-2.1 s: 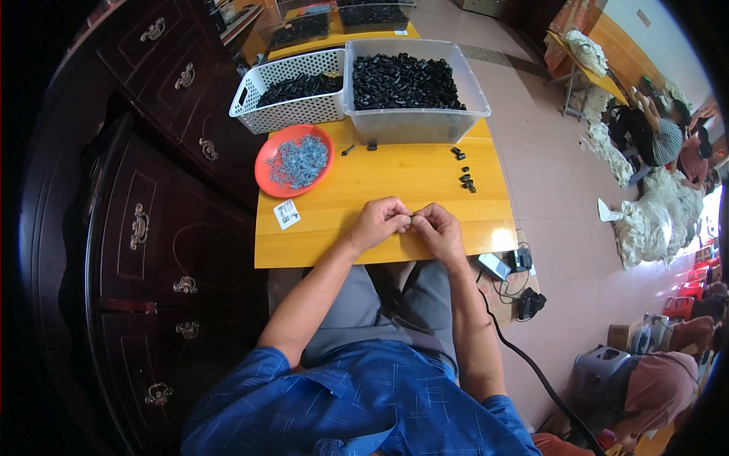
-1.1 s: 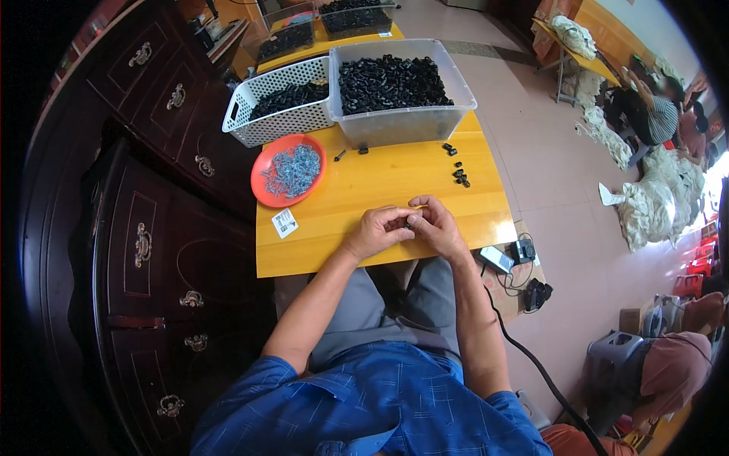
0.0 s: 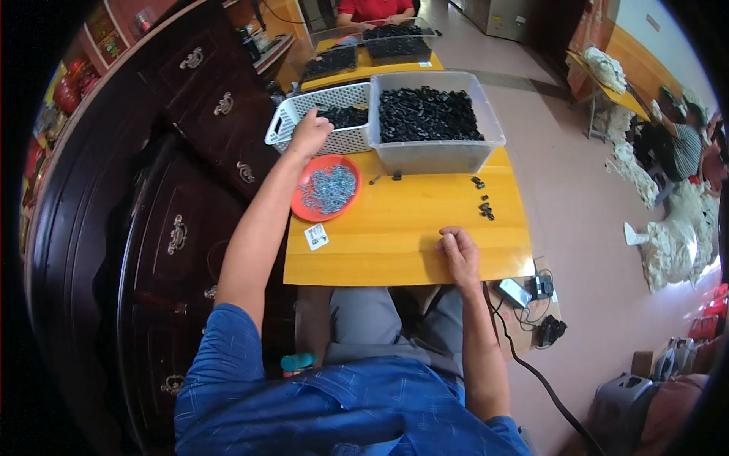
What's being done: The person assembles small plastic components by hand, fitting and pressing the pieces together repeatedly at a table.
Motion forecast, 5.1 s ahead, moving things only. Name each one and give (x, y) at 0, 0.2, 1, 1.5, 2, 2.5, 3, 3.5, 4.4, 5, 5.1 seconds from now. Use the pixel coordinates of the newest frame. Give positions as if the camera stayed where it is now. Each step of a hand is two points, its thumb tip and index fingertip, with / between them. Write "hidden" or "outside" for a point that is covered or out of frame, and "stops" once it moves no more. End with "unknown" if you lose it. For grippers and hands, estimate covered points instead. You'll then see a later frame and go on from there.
small black plastic piece: (475, 179) (475, 179) (475, 179) (476, 180) (436, 204) (392, 230) (392, 230) (394, 231) (395, 230) (387, 230) (387, 229)
left hand: (332, 127)/(322, 113) (363, 170)/(366, 161) (399, 233)/(399, 231) (400, 235)/(399, 228) (400, 238)/(400, 227) (399, 232)/(395, 230) (401, 232)/(397, 229) (398, 232)/(397, 229) (398, 232)/(396, 229) (392, 232)/(391, 230) (392, 232)/(390, 230)
right hand: (446, 235)/(441, 234) (444, 236)/(441, 234) (478, 182)/(485, 178) (478, 182)/(484, 179) (403, 232)/(410, 220) (378, 364)/(366, 334) (522, 188)/(542, 171) (477, 179)/(480, 173) (485, 176)/(485, 172) (462, 181)/(465, 180) (461, 181)/(464, 178)

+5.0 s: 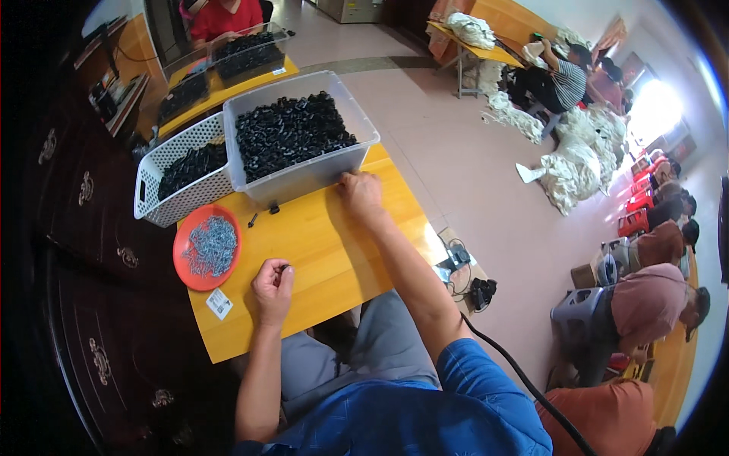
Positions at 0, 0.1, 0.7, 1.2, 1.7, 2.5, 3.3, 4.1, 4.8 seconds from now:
small black plastic piece: (285, 268) (284, 268) (284, 264) (322, 274) (318, 274) (324, 276) (322, 276) stops
left hand: (290, 269)/(288, 267) (290, 269)/(287, 267) (283, 265)/(281, 258) (321, 279)/(320, 273) (317, 277)/(317, 270) (325, 280)/(323, 273) (327, 280)/(327, 276) (324, 277)/(319, 273) (321, 277)/(317, 273)
right hand: (342, 187)/(345, 185) (341, 188)/(344, 183) (324, 253)/(325, 249) (331, 271)/(329, 270) (330, 276)/(330, 273) (334, 277)/(335, 273) (327, 273)/(330, 277) (391, 216)/(394, 207) (390, 217)/(395, 213)

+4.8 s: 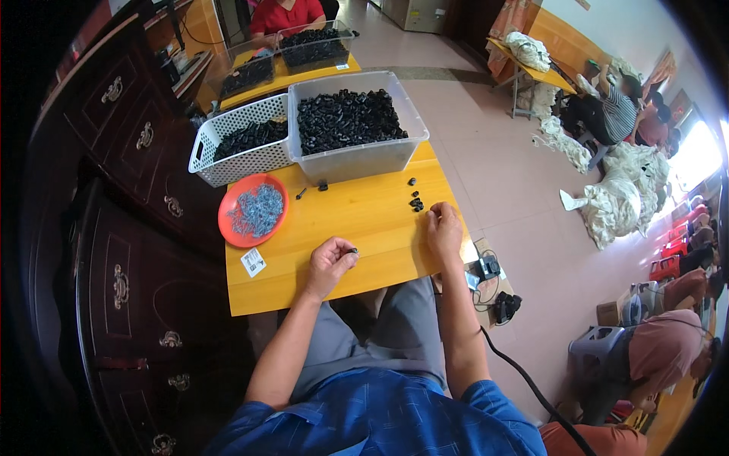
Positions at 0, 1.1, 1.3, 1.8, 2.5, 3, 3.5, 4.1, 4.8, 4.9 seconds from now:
small black plastic piece: (353, 251) (363, 253) (364, 252) (369, 257) (369, 257) (364, 246) (360, 251) (368, 254) stops
small black plastic piece: (431, 213) (369, 253) (369, 254) hidden hidden hidden hidden hidden hidden hidden
left hand: (354, 256)/(352, 251) (356, 253)/(364, 247) (357, 255)/(364, 248) (364, 257)/(369, 251) (365, 256)/(369, 251) (367, 257)/(359, 236) (367, 259)/(361, 246) (371, 260)/(367, 248) stops
right hand: (429, 213)/(435, 210) (374, 251)/(372, 254) (375, 253)/(373, 255) (376, 254)/(379, 257) (372, 257)/(376, 261) (369, 247)/(368, 254) (366, 251)/(365, 259) (385, 244)/(373, 256) stops

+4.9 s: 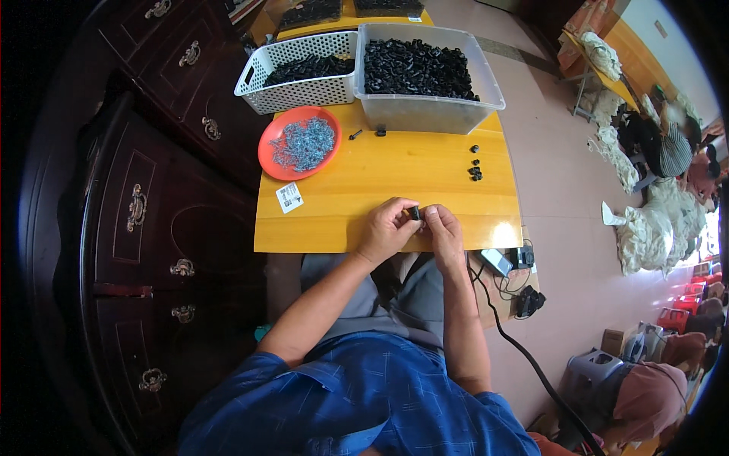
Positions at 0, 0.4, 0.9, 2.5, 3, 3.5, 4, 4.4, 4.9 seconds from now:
small black plastic piece: (380, 132) (380, 132) (380, 132) (380, 133) (384, 139) (396, 142) hidden hidden hidden
left hand: (417, 222)/(415, 209) (414, 219)/(414, 206) (407, 218)/(408, 215) (378, 195)/(378, 192) (379, 197)/(380, 194) (379, 196)/(379, 194) (347, 180)/(348, 174) (304, 157)/(299, 146) (302, 154)/(298, 146)
right hand: (431, 207)/(421, 218) (419, 215)/(419, 219) (414, 221)/(418, 220) (389, 145)/(388, 134) (381, 143)/(384, 139) (391, 145)/(397, 143) (411, 189)/(417, 190) (417, 201)/(425, 203) (417, 201)/(424, 202)

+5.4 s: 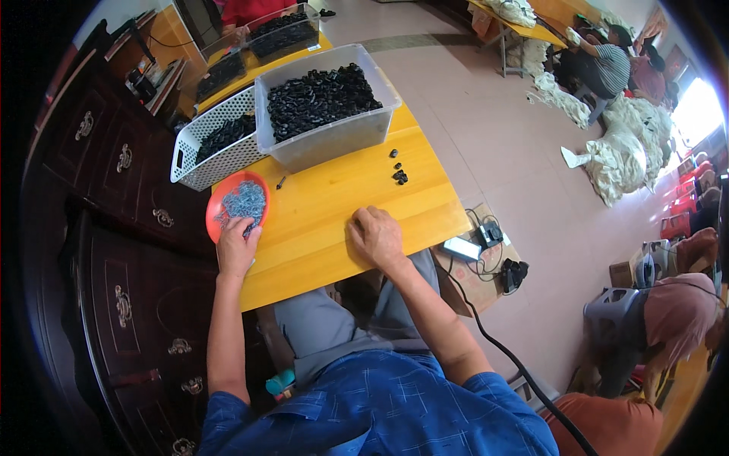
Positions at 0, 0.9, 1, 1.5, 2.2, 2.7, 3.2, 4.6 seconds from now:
left hand: (259, 231)/(250, 221) (261, 233)/(256, 227) (260, 232)/(255, 227) (245, 211)/(243, 208) (336, 211)/(334, 197) (343, 194)/(339, 178) (347, 172)/(346, 166) (328, 180)/(327, 173)

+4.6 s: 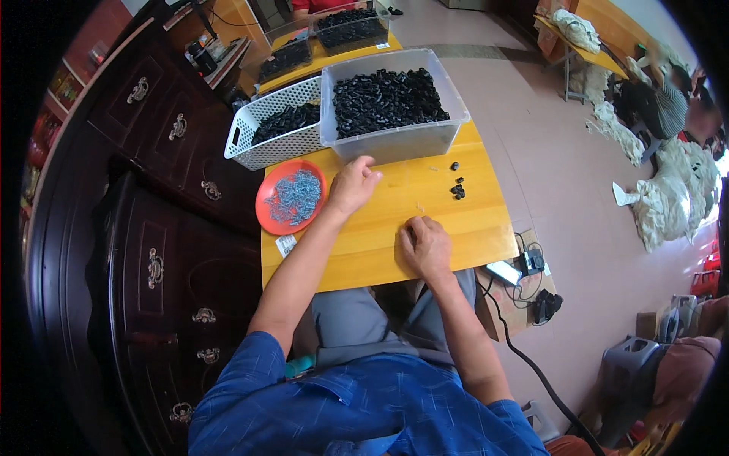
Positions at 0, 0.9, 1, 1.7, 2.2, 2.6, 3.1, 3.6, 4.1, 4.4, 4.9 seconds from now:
small black plastic piece: hidden hidden hidden hidden hidden (424, 248) (438, 244) (409, 227) stops
small metal spring: (419, 209) (419, 209) (419, 209) (419, 209) (406, 226) stops
left hand: (386, 183)/(386, 175) (363, 208)/(368, 202) (366, 215)/(370, 210) (389, 233)/(393, 224) (399, 229)/(396, 227) (391, 222)/(389, 221) (391, 223)/(388, 222) (391, 225)/(391, 222) stops

